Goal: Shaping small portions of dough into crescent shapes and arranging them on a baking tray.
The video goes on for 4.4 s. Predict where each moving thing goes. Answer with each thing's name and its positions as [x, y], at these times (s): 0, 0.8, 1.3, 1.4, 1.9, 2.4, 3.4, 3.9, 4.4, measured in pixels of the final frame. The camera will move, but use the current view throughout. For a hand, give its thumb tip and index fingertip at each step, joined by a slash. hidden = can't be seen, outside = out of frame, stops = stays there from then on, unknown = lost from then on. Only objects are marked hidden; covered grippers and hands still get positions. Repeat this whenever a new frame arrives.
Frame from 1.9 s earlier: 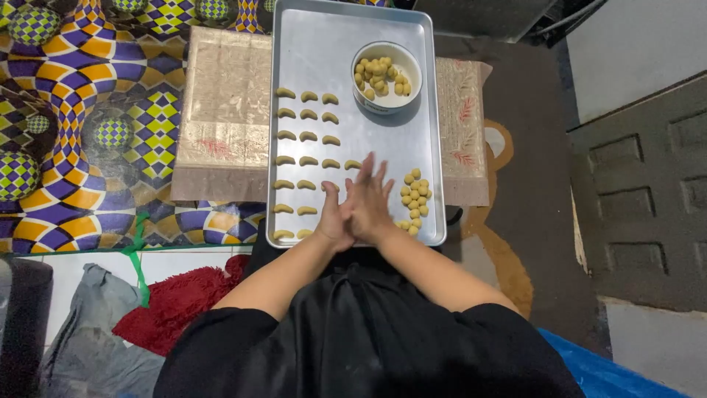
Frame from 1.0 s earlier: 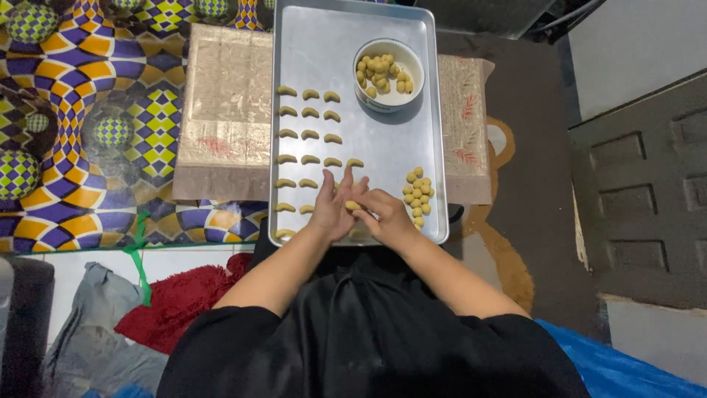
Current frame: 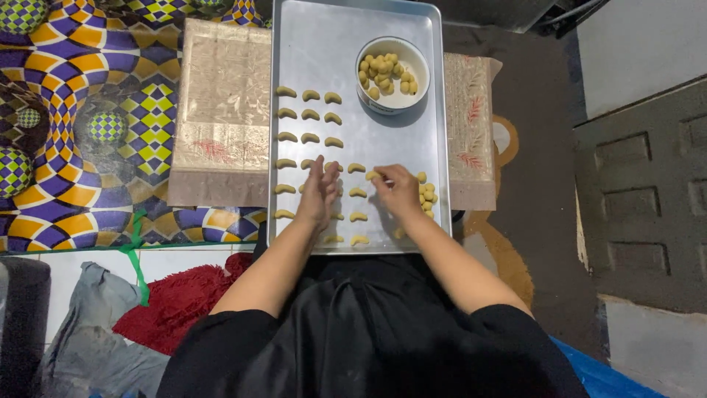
small yellow dough piece: [373, 175] [353, 141] stops
left hand: [306, 158]/[319, 155] [304, 152]/[312, 150] [307, 150]/[313, 147] [307, 149]/[312, 148] [304, 150]/[308, 148] [308, 159]/[313, 155] [337, 175]/[377, 186] [324, 178]/[361, 182] [317, 179]/[356, 183]
right hand: [373, 179]/[374, 169] [356, 148]/[358, 137] [354, 146]/[357, 134] [353, 147]/[356, 135] [368, 161]/[373, 143] [404, 185]/[414, 176] [355, 198]/[359, 163] [329, 236]/[339, 182] [330, 252]/[347, 191]

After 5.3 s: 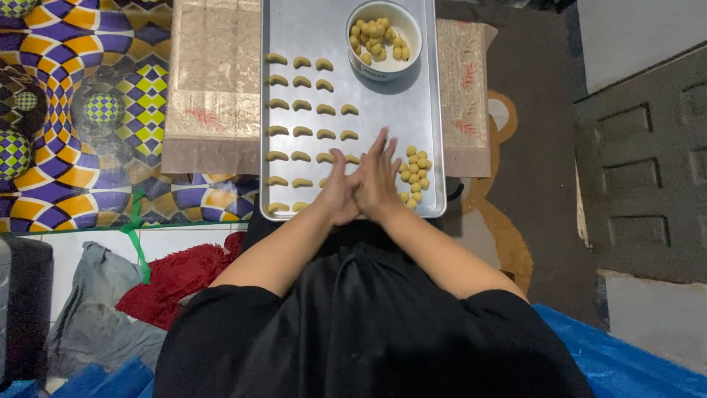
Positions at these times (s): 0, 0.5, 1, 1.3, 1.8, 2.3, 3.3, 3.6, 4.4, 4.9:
left hand: [327, 142]/[374, 155] [340, 150]/[374, 151] [337, 154]/[364, 148] [328, 150]/[371, 155] [324, 145]/[365, 136] [315, 154]/[358, 155] [320, 150]/[375, 157] [314, 150]/[361, 156] [313, 155]/[363, 150] [321, 155]/[365, 151]
right hand: [345, 179]/[378, 137] [346, 176]/[376, 131] [330, 216]/[359, 153] [346, 174]/[378, 132] [325, 211]/[356, 145] [319, 238]/[336, 165] [341, 192]/[369, 140] [335, 220]/[350, 159] [338, 213]/[362, 151] [345, 173]/[386, 127]

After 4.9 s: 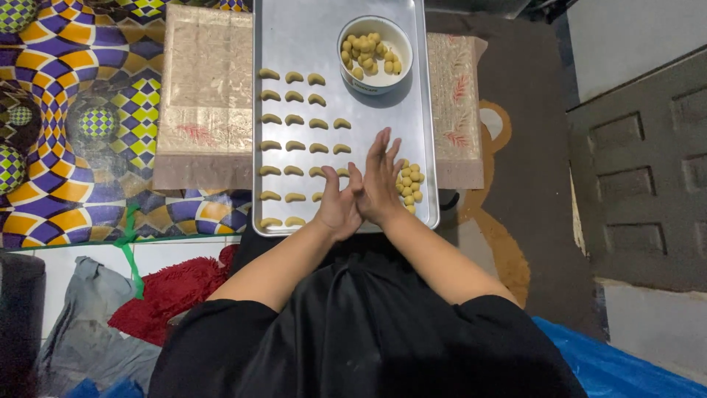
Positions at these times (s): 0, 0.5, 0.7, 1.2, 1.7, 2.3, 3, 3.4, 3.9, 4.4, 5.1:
small yellow dough piece: hidden [349, 202] [350, 201] [351, 198] [352, 192] [371, 195] [373, 220] stops
left hand: [314, 164]/[358, 159] [312, 163]/[359, 157] [309, 166]/[365, 164] [307, 164]/[366, 167] [313, 153]/[348, 155] [333, 150]/[338, 146] [313, 162]/[307, 154] [320, 198]/[317, 181] [322, 202]/[318, 185] [324, 201]/[319, 191] [324, 199]/[319, 191]
right hand: [338, 181]/[378, 135] [337, 185]/[363, 143] [341, 197]/[362, 144] [352, 185]/[377, 132] [351, 200]/[349, 187] [372, 202]/[371, 189] [375, 222]/[376, 215] [384, 218]/[384, 208] [401, 200]/[403, 206] [376, 221]/[377, 216] [378, 222]/[378, 212]

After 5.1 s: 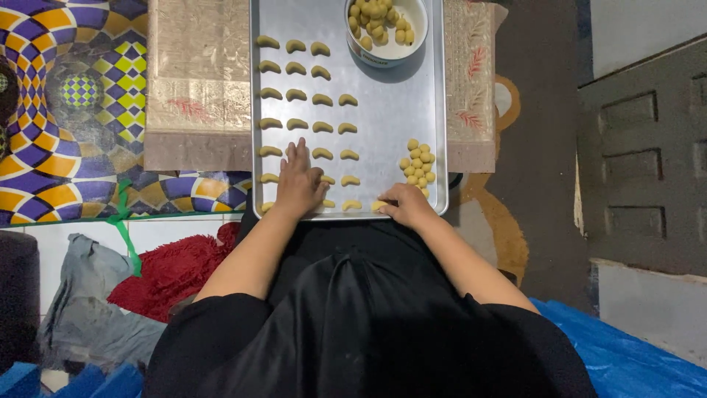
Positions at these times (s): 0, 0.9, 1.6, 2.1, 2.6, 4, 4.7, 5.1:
small yellow dough piece: [404, 163] hidden [351, 186] hidden hidden hidden hidden hidden
left hand: [325, 186]/[320, 178] [331, 186]/[324, 172] [336, 145]/[380, 159] [346, 196]/[339, 149] [305, 149]/[350, 150] [321, 150]/[375, 157] [318, 156]/[381, 166] [314, 158]/[378, 163]
right hand: [381, 211]/[381, 200] [399, 173]/[401, 163] [358, 177]/[361, 129] [342, 181]/[359, 133] [329, 227]/[338, 158] [333, 181]/[356, 131] [346, 190]/[361, 135] [344, 191]/[361, 136]

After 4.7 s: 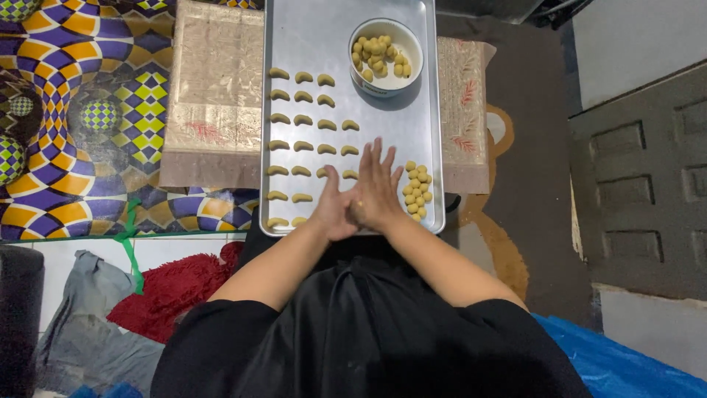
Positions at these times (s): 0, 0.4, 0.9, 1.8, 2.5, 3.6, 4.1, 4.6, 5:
left hand: [320, 165]/[379, 176] [316, 167]/[377, 174] [325, 167]/[371, 174] [318, 163]/[362, 163] [320, 161]/[370, 169] [312, 165]/[363, 166] [316, 163]/[361, 161] [314, 160]/[360, 152] [312, 163]/[362, 155]
right hand: [346, 198]/[361, 146] [345, 200]/[361, 147] [334, 203]/[362, 144] [324, 226]/[338, 170] [339, 197]/[352, 150] [346, 193]/[363, 149] [341, 193]/[363, 146] [332, 230]/[350, 167] [333, 213]/[357, 157]

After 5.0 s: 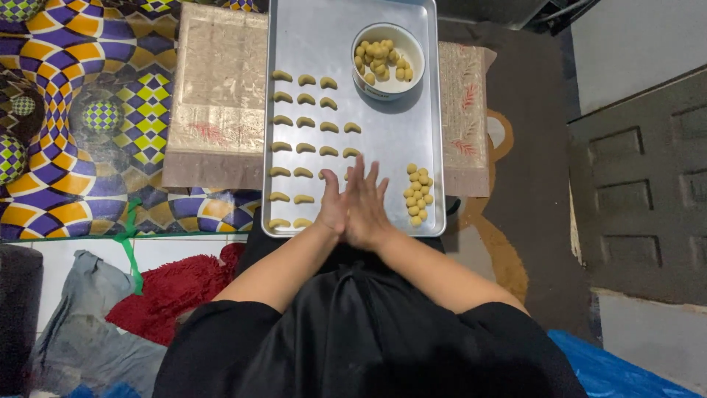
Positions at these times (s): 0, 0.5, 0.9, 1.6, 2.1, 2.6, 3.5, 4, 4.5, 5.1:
small yellow dough piece: hidden [352, 197] [356, 193] [372, 189] [375, 197] [382, 198] [382, 198] [382, 198] [382, 198] hidden
left hand: [312, 165]/[362, 158] [310, 164]/[375, 170] [313, 165]/[360, 165] [346, 152]/[346, 150] [306, 147]/[321, 148] [314, 153]/[324, 155] [332, 162]/[375, 175] [324, 171]/[364, 174] [308, 160]/[353, 165] [332, 184]/[366, 163]
right hand: [333, 216]/[357, 161] [352, 192]/[371, 136] [350, 209]/[353, 192] [370, 201]/[369, 192] [373, 206]/[374, 198] [373, 203]/[380, 189] [351, 187]/[352, 162] [321, 230]/[335, 174] [333, 231]/[347, 172] [341, 208]/[361, 151]

